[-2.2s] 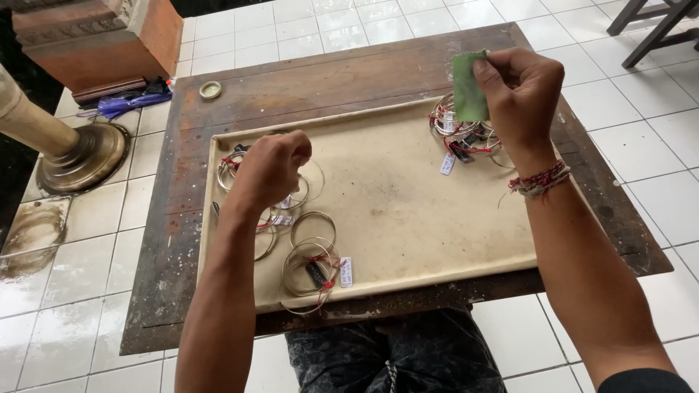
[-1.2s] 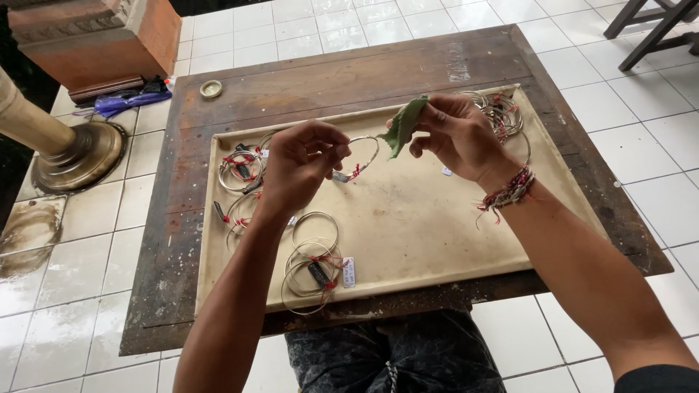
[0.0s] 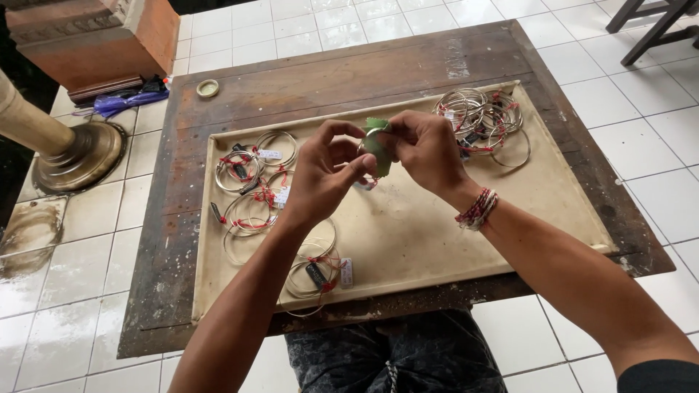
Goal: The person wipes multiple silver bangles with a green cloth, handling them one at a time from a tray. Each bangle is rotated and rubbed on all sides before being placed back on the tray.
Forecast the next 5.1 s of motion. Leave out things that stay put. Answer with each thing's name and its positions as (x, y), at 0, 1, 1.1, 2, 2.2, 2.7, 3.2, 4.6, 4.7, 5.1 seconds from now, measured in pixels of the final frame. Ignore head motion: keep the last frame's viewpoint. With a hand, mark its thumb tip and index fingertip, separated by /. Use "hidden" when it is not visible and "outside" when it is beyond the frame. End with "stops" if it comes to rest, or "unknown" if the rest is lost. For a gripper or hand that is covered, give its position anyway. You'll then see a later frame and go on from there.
silver bangle with red string and tags: (369, 152) (372, 167) (377, 161) (369, 168) (383, 157) (381, 153) (377, 160) (374, 163) (375, 162) (377, 168)
left hand: (376, 158)/(367, 136) (378, 157)/(377, 180) (384, 162)/(385, 180) (381, 161)/(379, 178) (386, 170)/(396, 172) (382, 164)/(388, 167) (384, 163)/(386, 174) (380, 162)/(386, 174) (373, 157)/(385, 167) (369, 165)/(390, 157)

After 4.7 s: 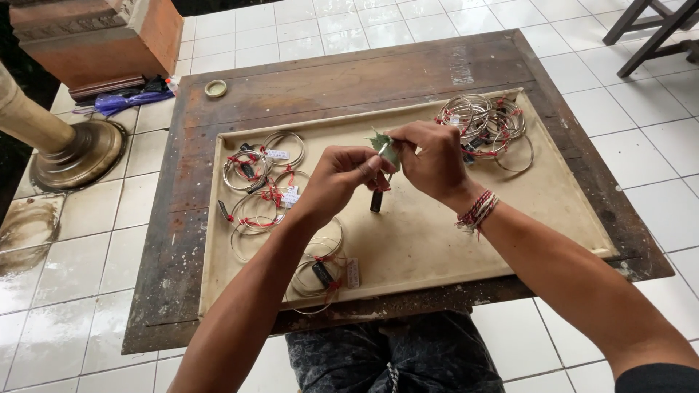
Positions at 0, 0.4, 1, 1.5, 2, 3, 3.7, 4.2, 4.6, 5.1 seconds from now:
green polishing cloth: (386, 148) (386, 160) (377, 152) (389, 155) (387, 162) (389, 146) (392, 183) (388, 198) (394, 204) (387, 195)
silver bangle with red string and tags: (382, 164) (384, 169) (378, 175) (379, 163) (370, 167) (381, 151) (374, 171) (375, 180) (377, 185) (373, 178)
left hand: (380, 159)/(391, 169) (377, 167)/(397, 159) (379, 173)/(390, 180) (369, 161)/(388, 153) (364, 145)/(361, 149) (367, 154)/(376, 160) (369, 156)/(372, 166) (371, 176)/(363, 197) (372, 185)/(360, 207) (379, 178)/(369, 197)
right hand: (391, 137)/(387, 140) (383, 149)/(384, 146) (374, 163)/(385, 154) (389, 138)/(390, 140) (388, 143)/(388, 148) (392, 135)/(401, 139) (389, 175)/(383, 180) (385, 193)/(388, 201) (389, 199)/(395, 210) (383, 183)/(386, 197)

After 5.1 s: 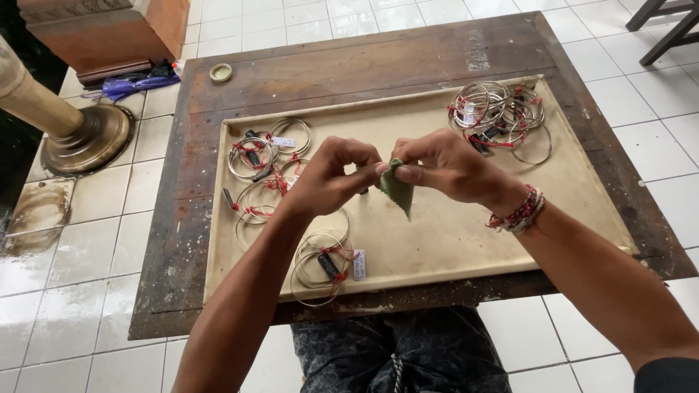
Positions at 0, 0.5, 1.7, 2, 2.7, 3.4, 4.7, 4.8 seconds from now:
green polishing cloth: (396, 188) (400, 188) (407, 186) (408, 150) (397, 145) (399, 149) (421, 163) (429, 163)
silver bangle with red string and tags: (382, 169) (383, 171) (384, 171) (381, 153) (388, 157) (394, 160) (386, 160) (392, 162)
left hand: (389, 169)/(378, 189) (378, 170)/(363, 194) (374, 163)/(364, 190) (371, 135)/(377, 163) (371, 130)/(382, 151) (382, 138)/(390, 161) (373, 135)/(374, 153) (377, 143)/(376, 160)
right hand: (393, 175)/(396, 190) (397, 183)/(402, 197) (403, 177)/(401, 194) (406, 137)/(402, 133) (402, 130)/(392, 135) (401, 129)/(398, 135) (404, 147)/(405, 149) (408, 148)/(411, 154)

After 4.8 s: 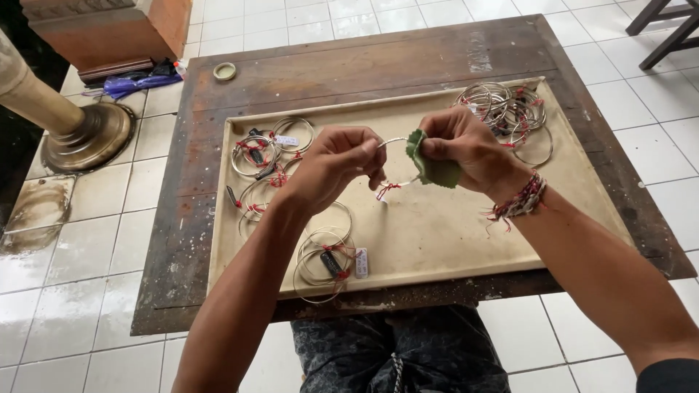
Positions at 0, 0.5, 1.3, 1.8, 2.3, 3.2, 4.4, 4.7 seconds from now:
green polishing cloth: (433, 163) (438, 168) (433, 172) (429, 167) (414, 190) (420, 176) (407, 188) (410, 187)
silver bangle with red string and tags: (395, 162) (399, 163) (404, 168) (400, 161) (400, 178) (402, 165) (393, 176) (395, 176)
left hand: (381, 142)/(379, 159) (380, 153)/(388, 158) (387, 159)/(392, 180) (382, 141)/(404, 172) (400, 182)/(394, 206) (389, 167)/(387, 190) (394, 180)/(395, 190) (389, 179)/(393, 189)
right hand: (412, 148)/(414, 154) (423, 148)/(421, 157) (429, 155)/(425, 166) (423, 147)/(423, 158) (407, 183)/(406, 188) (418, 164)/(419, 173) (402, 175)/(400, 183) (404, 180)/(404, 186)

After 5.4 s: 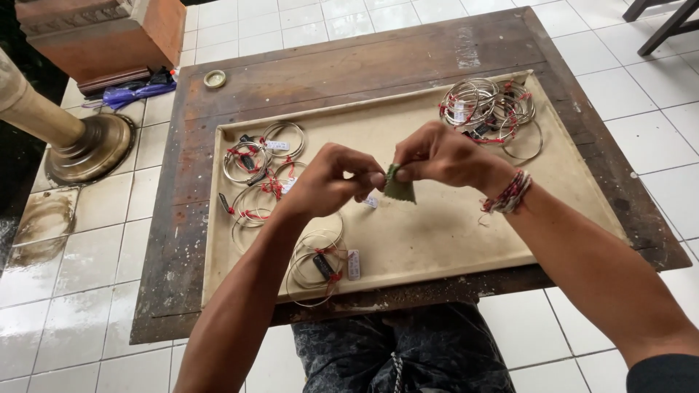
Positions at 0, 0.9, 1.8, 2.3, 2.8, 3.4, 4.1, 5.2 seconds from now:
silver bangle with red string and tags: (386, 176) (380, 167) (382, 171) (386, 168) (388, 171) (388, 169) (378, 164) (380, 174)
left hand: (380, 179)/(382, 192) (370, 167)/(373, 183) (380, 174)/(383, 188) (380, 171)/(379, 188) (381, 172)/(381, 189) (381, 171)/(382, 190) (365, 160)/(369, 178) (375, 174)/(376, 186)

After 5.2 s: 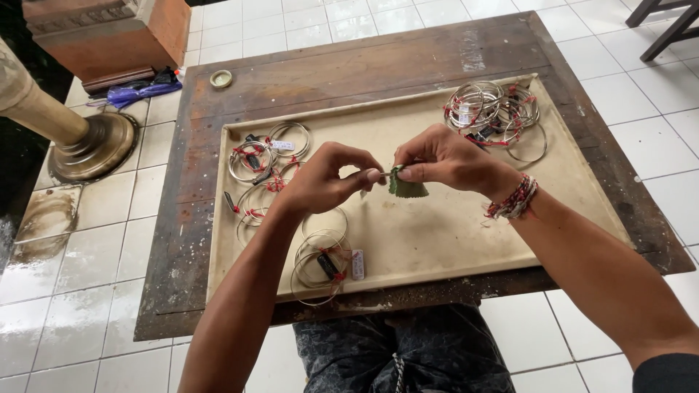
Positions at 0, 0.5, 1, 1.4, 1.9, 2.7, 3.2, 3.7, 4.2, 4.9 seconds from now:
green polishing cloth: (405, 184) (403, 173) (401, 169) (388, 147) (385, 148) (385, 143) (390, 154) (380, 147) (385, 154) (390, 180)
silver bangle with red string and tags: (386, 175) (386, 162) (381, 160) (379, 162) (375, 159) (388, 164) (385, 167) (361, 143) (364, 150) (379, 157)
left hand: (381, 175)/(382, 186) (384, 166)/(386, 176) (372, 159)/(376, 171) (377, 146)/(378, 164) (380, 145)/(387, 162) (402, 158)/(400, 177) (395, 152)/(396, 170) (349, 123)/(361, 138) (357, 130)/(366, 143) (379, 154)/(384, 162)
right hand: (397, 179)/(391, 187) (394, 163)/(394, 168) (396, 165)/(398, 174) (384, 145)/(389, 146) (381, 136)/(386, 145) (387, 137)/(399, 142) (394, 143)/(410, 152) (381, 142)/(386, 142) (398, 145)/(396, 147) (396, 161)/(392, 167)

